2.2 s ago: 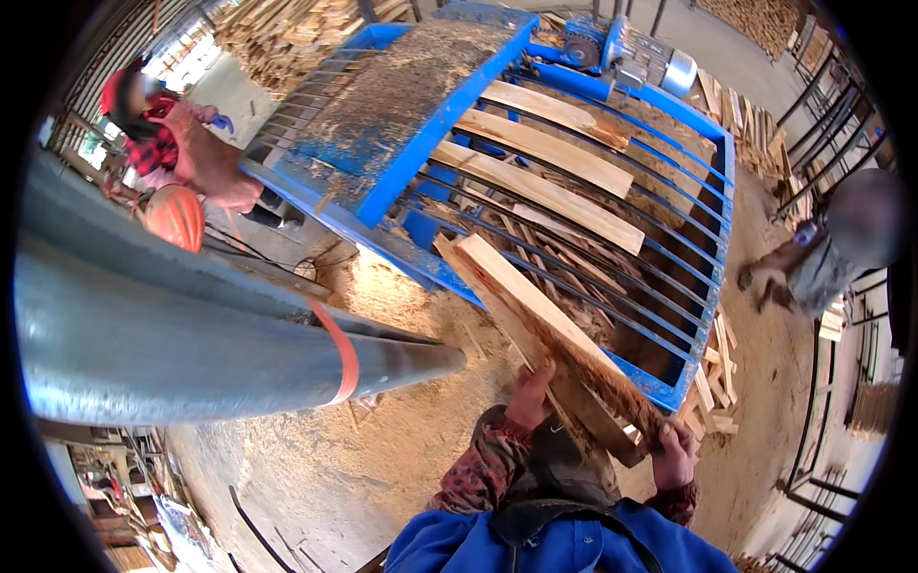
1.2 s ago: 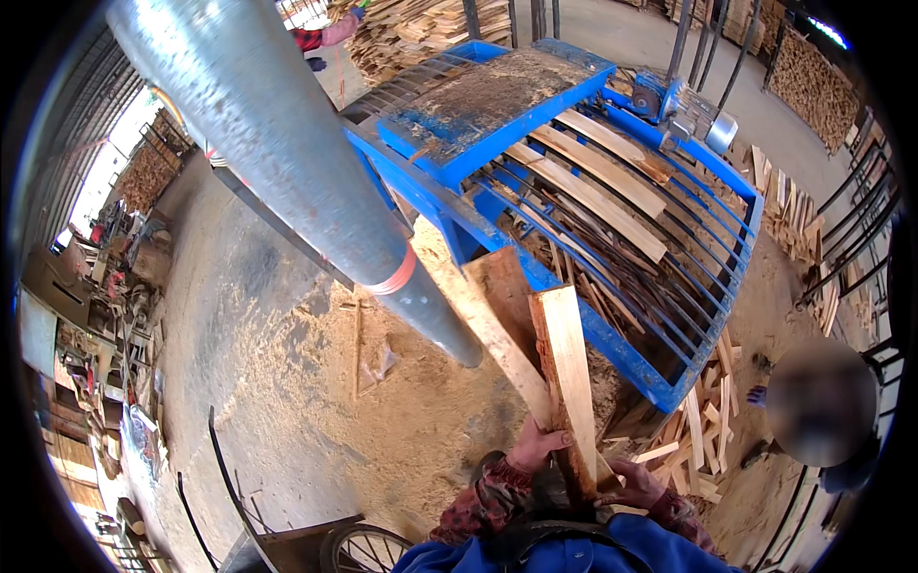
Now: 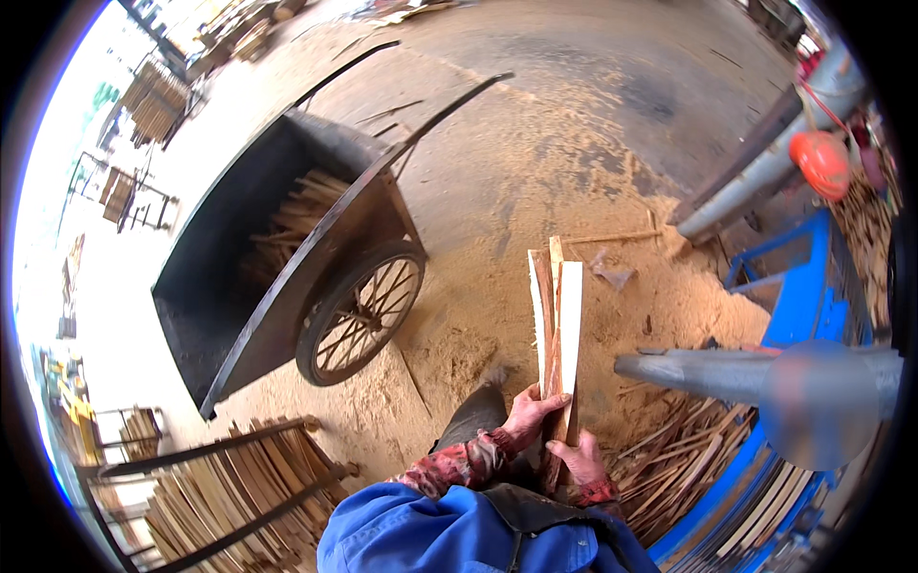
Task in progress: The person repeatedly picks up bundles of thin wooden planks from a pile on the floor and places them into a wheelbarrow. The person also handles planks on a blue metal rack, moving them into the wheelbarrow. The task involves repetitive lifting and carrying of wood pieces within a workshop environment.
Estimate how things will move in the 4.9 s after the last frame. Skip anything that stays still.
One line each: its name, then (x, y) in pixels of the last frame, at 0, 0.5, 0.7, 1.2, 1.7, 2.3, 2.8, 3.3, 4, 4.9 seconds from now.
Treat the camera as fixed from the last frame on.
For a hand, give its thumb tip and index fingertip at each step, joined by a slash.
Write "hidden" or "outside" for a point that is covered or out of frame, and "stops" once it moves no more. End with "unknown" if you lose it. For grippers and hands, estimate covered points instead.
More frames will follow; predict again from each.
small bundle of wooden planks: (556, 351) (444, 275) (338, 269) (290, 219) hidden hidden hidden hidden hidden hidden
left hand: (567, 396)/(564, 386) (459, 308)/(452, 302) (344, 282)/(345, 278) (315, 312)/(317, 320) (476, 345)/(471, 350) (563, 392)/(562, 393) (628, 369)/(627, 369) (642, 385)/(640, 384) (620, 408)/(618, 405) (615, 421)/(616, 419)
right hand: (551, 444)/(553, 427) (495, 366)/(497, 351) (488, 365)/(491, 359) (523, 404)/(529, 402) (548, 421)/(552, 420) (615, 468)/(613, 464) (645, 485)/(643, 486) (664, 455)/(663, 454) (644, 448)/(643, 451) (647, 490)/(650, 495)

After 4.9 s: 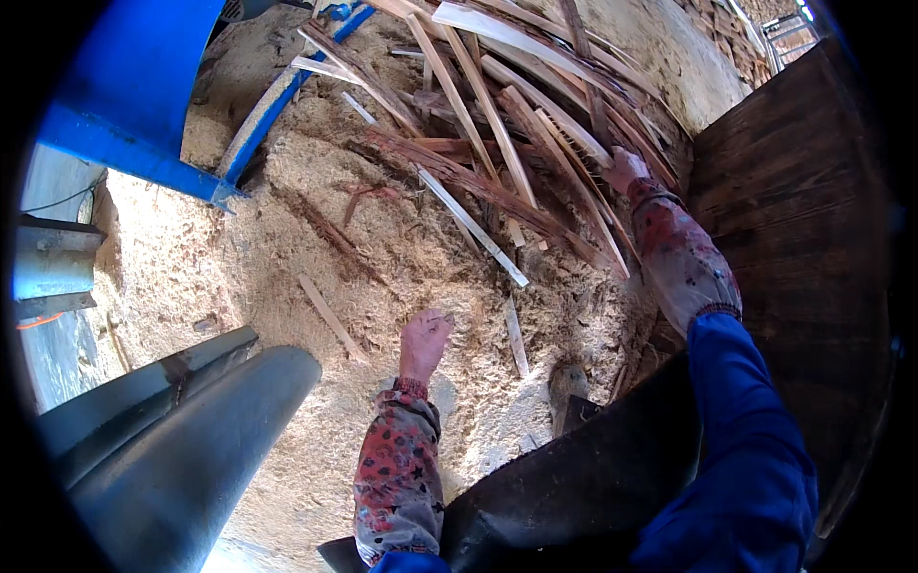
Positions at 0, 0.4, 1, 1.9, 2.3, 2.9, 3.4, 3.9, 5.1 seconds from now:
large bundle of bark-edged wood strips: (502, 136) (502, 136) (502, 136) (502, 136) (502, 136) (502, 136) (511, 150) (507, 189) (499, 244)
left hand: (446, 323)/(441, 313) (446, 305)/(436, 302) (459, 311)/(451, 310) (454, 302)/(440, 299) (458, 289)/(450, 292) (471, 268)/(438, 264) (483, 259)/(441, 262) (480, 244)/(472, 243) (487, 246)/(474, 248)
right hand: (602, 169)/(609, 156) (581, 225)/(588, 211) (566, 123)/(577, 126) (594, 147)/(615, 127) (585, 175)/(595, 153) (574, 160)/(589, 154) (577, 150)/(577, 152) (553, 211)/(554, 200) (535, 269)/(521, 248)

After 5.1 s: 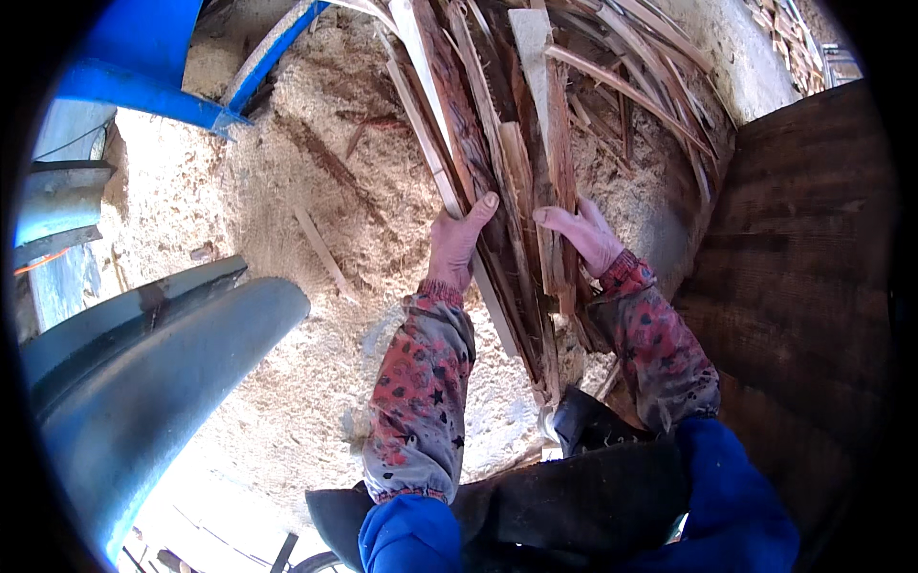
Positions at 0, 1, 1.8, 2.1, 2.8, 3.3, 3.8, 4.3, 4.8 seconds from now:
large bundle of bark-edged wood strips: (505, 193) (499, 439) (499, 566) outside outside hidden outside outside outside
left hand: (495, 194)/(483, 195) (484, 396)/(478, 369) (489, 566)/(491, 539) outside/(489, 561) outside unknown
right hand: (546, 228)/(534, 203) (550, 407)/(544, 382) (536, 572)/(529, 550) outside/(516, 570) outside unknown

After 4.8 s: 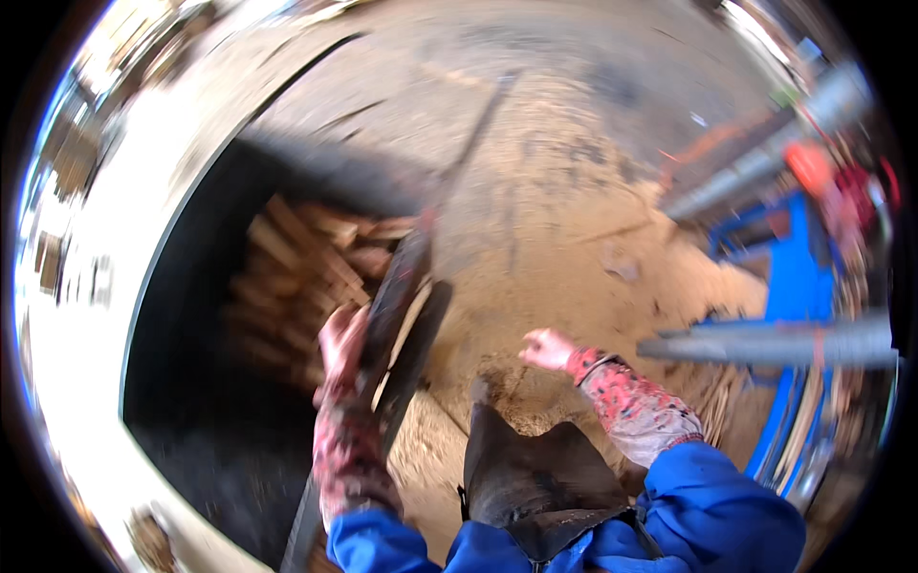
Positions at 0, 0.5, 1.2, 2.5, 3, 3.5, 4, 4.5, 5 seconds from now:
left hand: (366, 311)/(364, 312) (508, 302)/(505, 297) (679, 372)/(676, 371) (764, 348)/(761, 347) (777, 362)/(774, 358) (786, 354)/(789, 349) (781, 361)/(787, 358) stops
right hand: (518, 355)/(524, 341) (570, 399)/(579, 405) (650, 428)/(647, 439) (732, 394)/(728, 396) (769, 407)/(765, 408) stops

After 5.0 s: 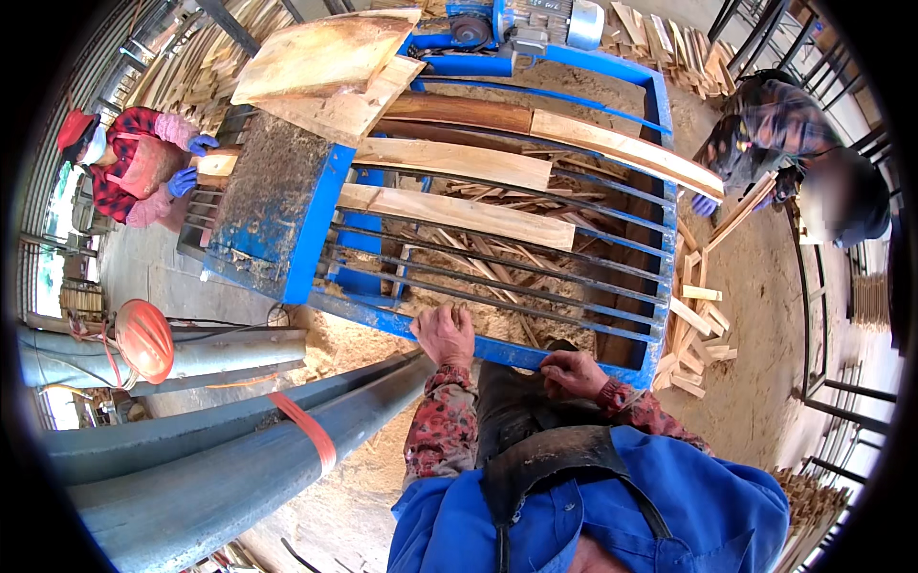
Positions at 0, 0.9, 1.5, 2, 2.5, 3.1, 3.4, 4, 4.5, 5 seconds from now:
bark-covered wood slab: hidden hidden (434, 161) (434, 161) (434, 161) (434, 161) (438, 152) (446, 137) (451, 126) (443, 125)
right hand: (547, 369)/(542, 370) (548, 370)/(543, 371) (547, 372)/(541, 372) (553, 325)/(550, 322) (537, 260)/(536, 254) (547, 320)/(547, 312) (602, 282)/(601, 275) (571, 172)/(574, 165) (495, 154)/(515, 148) (532, 151)/(544, 138)

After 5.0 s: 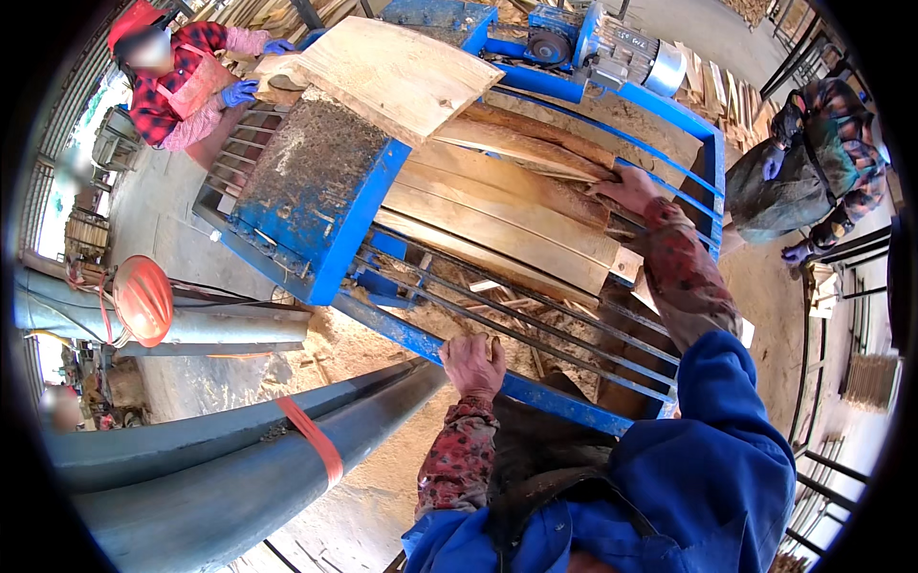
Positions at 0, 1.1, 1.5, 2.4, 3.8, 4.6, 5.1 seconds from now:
bark-covered wood slab: (524, 148) (510, 362) (498, 401) (495, 392) (512, 399) (510, 402) (507, 392)
narrow pale wooden plank: (488, 258) (488, 258) (488, 258) (515, 285) (526, 399) (533, 396) (530, 381)
left hand: (495, 342)/(488, 341) (456, 387)/(494, 349) (491, 388)/(496, 368) (516, 391)/(510, 373) (493, 375)/(501, 362) (498, 377)/(511, 364) (502, 379)/(511, 366)
right hand: (596, 190)/(608, 178) (591, 440)/(595, 419) (581, 456)/(591, 434) (588, 316)/(598, 296) (634, 416)/(624, 426) (598, 448)/(614, 443) (617, 397)/(621, 387)

